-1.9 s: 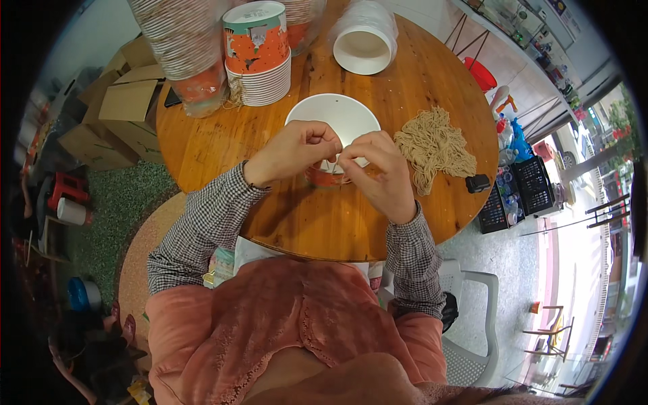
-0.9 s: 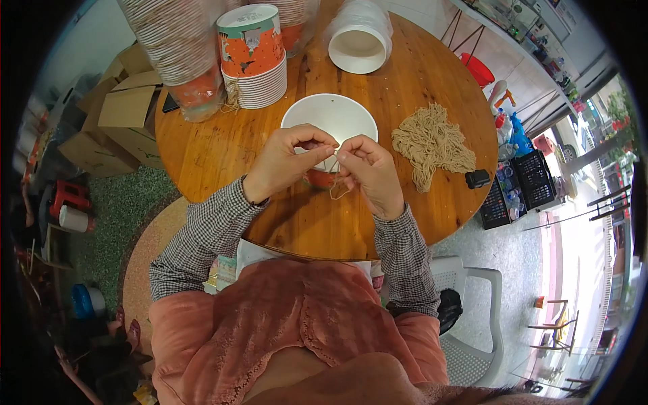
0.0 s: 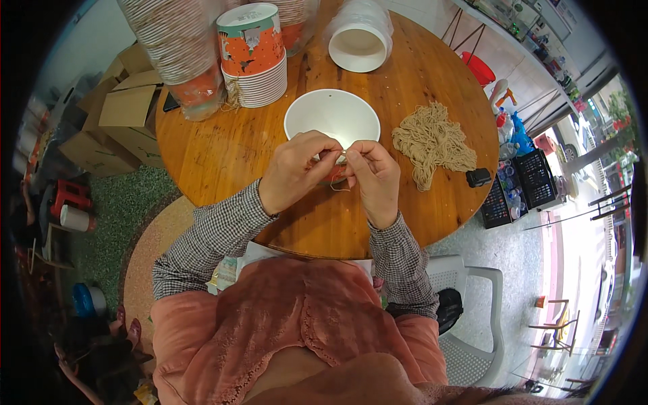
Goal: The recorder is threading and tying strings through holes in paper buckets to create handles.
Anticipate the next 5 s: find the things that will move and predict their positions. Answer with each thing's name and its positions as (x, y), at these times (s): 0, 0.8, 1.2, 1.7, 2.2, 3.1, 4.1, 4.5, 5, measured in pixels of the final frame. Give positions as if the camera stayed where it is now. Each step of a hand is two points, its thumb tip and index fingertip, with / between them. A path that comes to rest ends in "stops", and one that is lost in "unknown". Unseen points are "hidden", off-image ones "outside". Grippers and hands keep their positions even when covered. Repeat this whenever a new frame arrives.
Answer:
orange and teal paper bucket: (332, 128) (334, 132) (332, 134) (331, 137) (326, 134) (327, 135) (328, 137) (327, 138) (332, 143)
piece of tan twine: (340, 168) (332, 161) (329, 169) (334, 165) (329, 172) (328, 176) (335, 178) (338, 184) (393, 160)
left hand: (335, 154)/(335, 146) (331, 150)/(334, 157) (327, 154)/(332, 161) (324, 157)/(326, 158) (327, 158)/(330, 150) (321, 167)/(324, 160) (329, 171)/(331, 162) (322, 176)/(320, 172) (303, 168)/(306, 166)
right hand: (352, 151)/(349, 152) (342, 154)/(335, 157) (338, 164)/(333, 147) (344, 162)/(341, 157) (338, 168)/(336, 163) (336, 169)/(335, 163) (342, 170)/(343, 166) (349, 156)/(350, 135) (442, 161)/(438, 138)

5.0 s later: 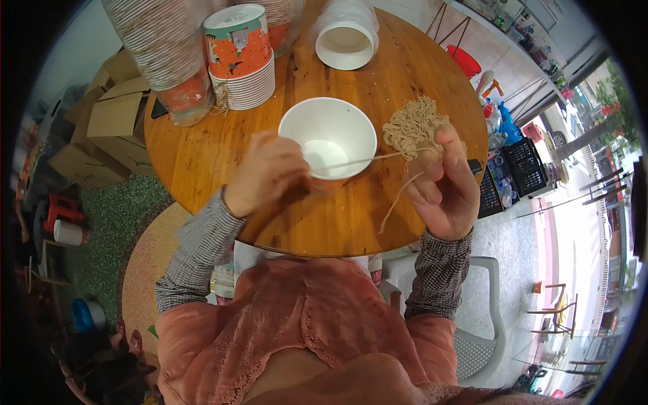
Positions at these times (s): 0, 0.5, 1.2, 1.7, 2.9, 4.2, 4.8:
orange and teal paper bucket: (327, 142) (317, 126) (317, 126) (317, 126) (309, 135) (316, 136) (299, 140)
piece of tan twine: (390, 156) (338, 167) (306, 195) (309, 194) (315, 146) (317, 145) (308, 141)
left hand: (299, 168)/(302, 165) (286, 191)/(296, 192) (275, 178)/(283, 191) (302, 193)/(298, 189) (322, 179)/(329, 162) (324, 178)/(324, 176) (296, 152)/(300, 147)
right hand: (439, 155)/(434, 133) (376, 168)/(369, 156) (319, 197)/(318, 197) (316, 197)/(319, 193) (353, 173)/(356, 169) (357, 158)/(361, 151) (318, 156)/(319, 151)

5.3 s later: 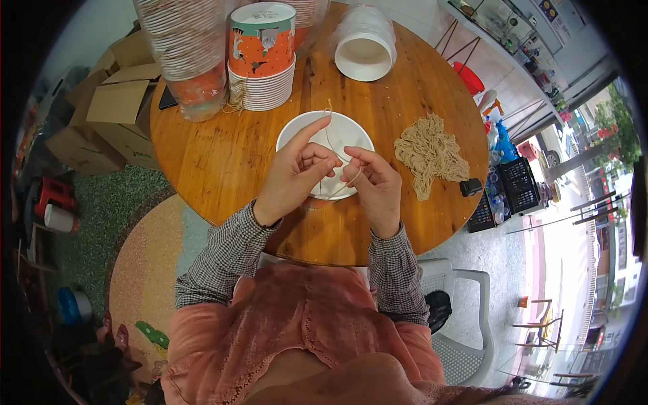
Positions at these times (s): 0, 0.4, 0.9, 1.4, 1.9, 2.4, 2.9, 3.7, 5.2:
piece of tan twine: (339, 157) (344, 156) (344, 150) (314, 154) (323, 166) (337, 156) (346, 149) stops
left hand: (330, 161)/(329, 121) (335, 171)/(336, 129) (340, 184)/(336, 180) (336, 181)/(335, 183) (324, 184)/(317, 184) (325, 178)/(331, 184) (326, 163)/(330, 165) (327, 169)/(331, 164) (313, 187)/(314, 183)
right hand: (348, 167)/(348, 150) (344, 170)/(343, 160) (345, 166)/(354, 174) (355, 185)/(354, 170) (363, 174)/(366, 172) (334, 185)/(333, 178) (337, 170)/(332, 167) (338, 171)/(337, 171) (340, 174)/(344, 169)

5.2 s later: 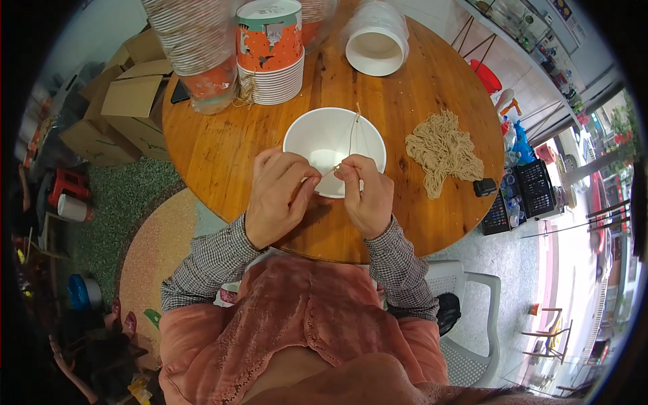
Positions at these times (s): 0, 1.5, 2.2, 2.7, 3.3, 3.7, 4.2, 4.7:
orange and teal paper bucket: (334, 151) (349, 143) (352, 26) (268, 21) (268, 35) stops
piece of tan twine: (351, 140) (344, 192) (299, 66) hidden hidden hidden hidden hidden
left hand: (314, 180)/(315, 175) (326, 175)/(331, 166) (305, 90)/(299, 77) (336, 139)/(337, 136) (341, 145)/(342, 143) (329, 126)/(329, 123) (308, 116)/(308, 115) (303, 114)/(303, 113)
right hand: (343, 167)/(347, 163) (380, 216)/(380, 205) (380, 62)/(388, 56) (277, 1)/outside (274, 16)/(281, 6) (407, 110)/(408, 110) (395, 64)/(405, 65) (399, 60)/(404, 65)

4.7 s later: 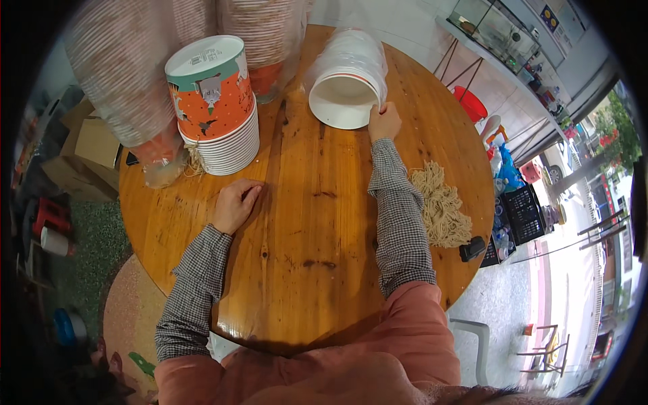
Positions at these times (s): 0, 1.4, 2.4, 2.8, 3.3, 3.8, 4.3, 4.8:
orange and teal paper bucket: (344, 99) (330, 173) (298, 185) stops
piece of tan twine: hidden hidden (374, 252) (346, 241) (347, 249) stops
left hand: (259, 186)/(260, 183) (291, 179)/(282, 163) (260, 196)/(262, 193) (301, 229)/(308, 240) (306, 235)/(304, 234) (297, 218)/(294, 239) (303, 227)/(300, 228) (303, 225)/(299, 223)
right hand: (377, 105)/(383, 110) (405, 195)/(413, 198) (324, 234)/(320, 239) (331, 226)/(328, 228) (314, 234)/(313, 236) (315, 234)/(317, 236) (314, 230)/(317, 230) (313, 230)/(315, 228)

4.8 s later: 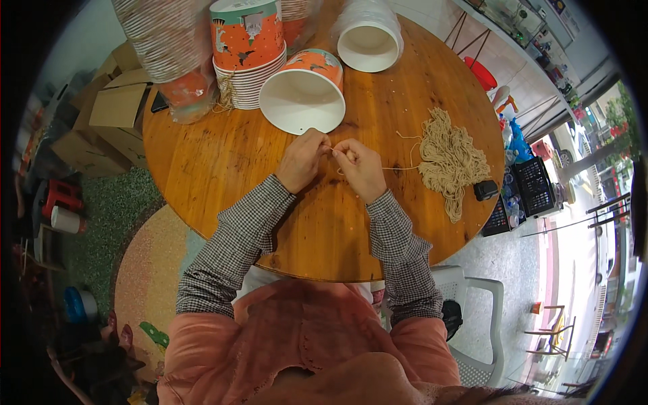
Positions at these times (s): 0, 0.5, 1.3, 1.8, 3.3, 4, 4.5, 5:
orange and teal paper bucket: (304, 93) (298, 91) (320, 95) (327, 95) (312, 100) (299, 100) (291, 109) (315, 119)
piece of tan twine: (370, 167) (382, 148) (379, 163) (379, 163) (380, 164) (379, 158) (378, 172) (358, 172)
left hand: (329, 146)/(325, 143) (325, 131)/(321, 107) (312, 129)/(312, 118) (315, 132)/(311, 127) (325, 140)/(326, 130) (324, 138)/(324, 135) (330, 145)/(335, 131) (350, 137)/(351, 130)
right hand: (338, 152)/(340, 152) (333, 121)/(332, 119) (330, 134)/(332, 132) (331, 133)/(334, 131) (335, 134)/(338, 132) (324, 140)/(329, 131) (326, 151)/(322, 150) (382, 183)/(379, 172)

